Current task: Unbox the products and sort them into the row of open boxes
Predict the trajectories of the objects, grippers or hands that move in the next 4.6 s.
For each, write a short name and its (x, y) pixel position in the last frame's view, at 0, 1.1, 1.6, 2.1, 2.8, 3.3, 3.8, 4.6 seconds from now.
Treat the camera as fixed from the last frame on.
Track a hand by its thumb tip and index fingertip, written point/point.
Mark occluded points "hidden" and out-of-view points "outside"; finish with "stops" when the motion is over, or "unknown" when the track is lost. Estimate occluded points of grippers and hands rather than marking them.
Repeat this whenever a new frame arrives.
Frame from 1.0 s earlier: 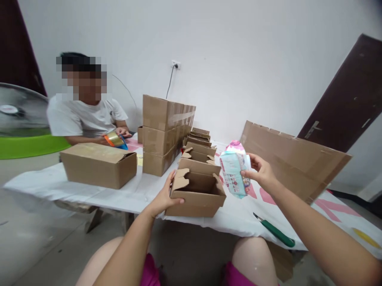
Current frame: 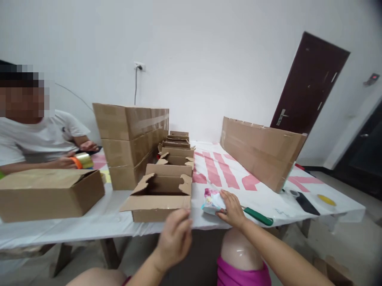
open cardboard box with notched flaps: (162, 195) (162, 195) (162, 195) (168, 180) (173, 166) (175, 161) (177, 156) (177, 156)
pink wet wipes pack: (214, 202) (226, 173) (218, 209) (219, 210) (219, 211) (218, 211) (218, 210) (182, 175)
left hand: (185, 227)/(193, 221) (220, 173)/(213, 165) (206, 229)/(198, 213) unknown
right hand: (220, 212)/(220, 193) (232, 179)/(235, 172) (225, 199)/(228, 195) (227, 202)/(229, 196) (227, 205)/(229, 198) (227, 206)/(230, 199) (227, 205)/(230, 198) (227, 202)/(227, 200)

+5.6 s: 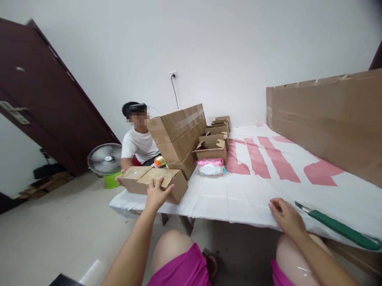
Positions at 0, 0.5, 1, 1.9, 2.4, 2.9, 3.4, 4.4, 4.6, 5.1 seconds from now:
small taped cardboard box: (164, 184) (179, 181) (224, 194) (231, 188) (231, 188) (231, 188) (233, 182) (243, 191) (243, 191) (246, 194)
long cardboard box with shiny tape: (131, 178) (131, 178) (131, 178) (147, 197) (151, 201) (179, 189) (176, 192) stops
green utility knife: (338, 227) (338, 227) (338, 227) (338, 227) (338, 227) (338, 227) (338, 227) (311, 211) (309, 206) (231, 176)
left hand: (171, 184)/(162, 178) (189, 194)/(182, 183) (217, 208)/(216, 188) unknown
right hand: (270, 204)/(270, 203) (271, 206)/(270, 204) (270, 206)/(269, 204) (270, 206)/(269, 205) (270, 206)/(269, 205) (271, 206)/(269, 205) (271, 206)/(269, 205) (311, 214)/(307, 208) (308, 208)/(304, 203) (242, 177)/(230, 173)

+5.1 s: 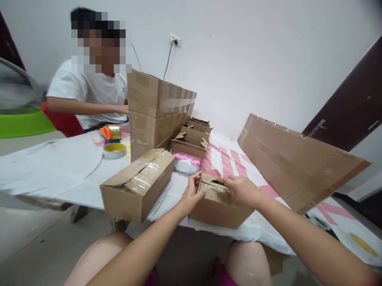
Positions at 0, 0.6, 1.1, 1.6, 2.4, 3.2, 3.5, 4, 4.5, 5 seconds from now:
green utility knife: (220, 183) (227, 190) (234, 190) (226, 189) (262, 204) (265, 239) stops
left hand: (205, 191)/(201, 179) (205, 191)/(203, 181) (205, 191)/(203, 181) (204, 192)/(203, 182) (207, 191)/(208, 185) (209, 191)/(210, 182) stops
right hand: (230, 187)/(217, 180) (237, 193)/(224, 187) (243, 193)/(231, 188) (234, 194)/(222, 188) (266, 207)/(259, 200) (247, 193)/(242, 188) (230, 192)/(226, 190) (233, 194)/(229, 195) (248, 207)/(242, 208) (253, 264)/(249, 265)

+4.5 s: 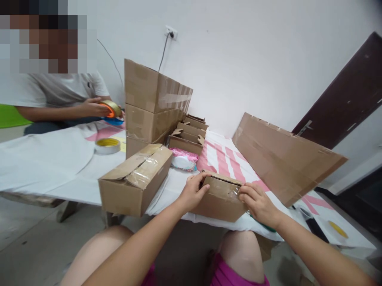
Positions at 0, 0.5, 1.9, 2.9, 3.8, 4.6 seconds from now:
small taped cardboard box: (221, 197) (224, 198) (222, 197) (221, 196) (224, 193) (194, 170)
Super Meal snack pouch: hidden hidden (218, 188) (220, 185) (217, 186) (236, 203)
left hand: (207, 185)/(211, 176) (209, 185)/(211, 176) (210, 202)/(212, 187) (229, 225)/(229, 221) (211, 203)/(208, 190) (196, 186)/(204, 179)
right hand: (244, 198)/(238, 199) (247, 249)/(244, 250) (228, 190)/(224, 182) (225, 182)/(224, 177) (223, 190)/(222, 185) (244, 200)/(244, 198)

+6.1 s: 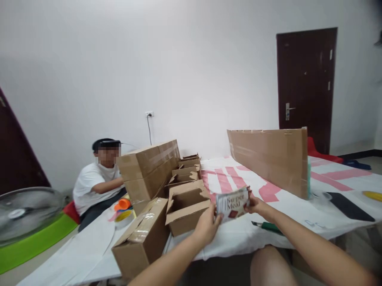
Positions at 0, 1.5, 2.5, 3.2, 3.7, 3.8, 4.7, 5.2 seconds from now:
small taped cardboard box: (188, 206) (189, 186) (187, 182) stops
long cardboard box with shiny tape: (141, 238) (141, 238) (141, 238) (155, 232) (163, 229) (166, 228) (211, 232) (211, 231)
Super Meal snack pouch: (233, 205) (223, 229) (188, 201) stops
left hand: (220, 216)/(220, 206) (200, 195)/(197, 194) (201, 217)/(199, 203) (154, 237)/(148, 224) (157, 244)/(158, 216) (160, 240)/(160, 213) (196, 237)/(192, 221) (189, 234)/(183, 221)
right hand: (243, 210)/(240, 203) (232, 226)/(237, 229) (237, 226)/(236, 227) (238, 227)/(236, 228) (238, 228)/(236, 229) (238, 228)/(236, 229) (243, 216)/(242, 216) (272, 233)/(267, 226)

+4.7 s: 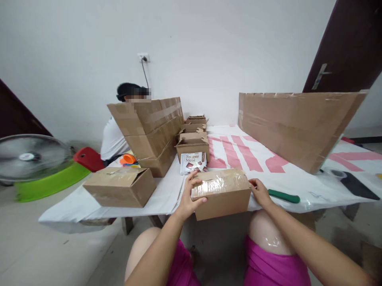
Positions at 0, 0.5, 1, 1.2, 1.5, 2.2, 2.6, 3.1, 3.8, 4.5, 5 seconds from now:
green utility knife: (282, 196) (270, 193) (235, 168) (202, 180) (212, 180) (264, 194) (250, 195) stops
left hand: (207, 197)/(202, 182) (200, 193)/(194, 181) (202, 194)/(199, 182) (202, 195)/(196, 183) (202, 195)/(197, 185) (204, 194)/(196, 176) (203, 193)/(199, 178) (203, 194)/(199, 177) (205, 196)/(200, 178) (197, 187)/(196, 174) (197, 190)/(202, 184)
right hand: (250, 182)/(248, 182) (275, 198)/(272, 193) (244, 169)/(235, 163) (219, 179)/(210, 175) (226, 179)/(221, 178) (273, 195)/(266, 190) (228, 166)/(223, 161) (219, 177)/(220, 179) (234, 179)/(236, 182) (241, 157)/(243, 158) (224, 175)/(220, 169)

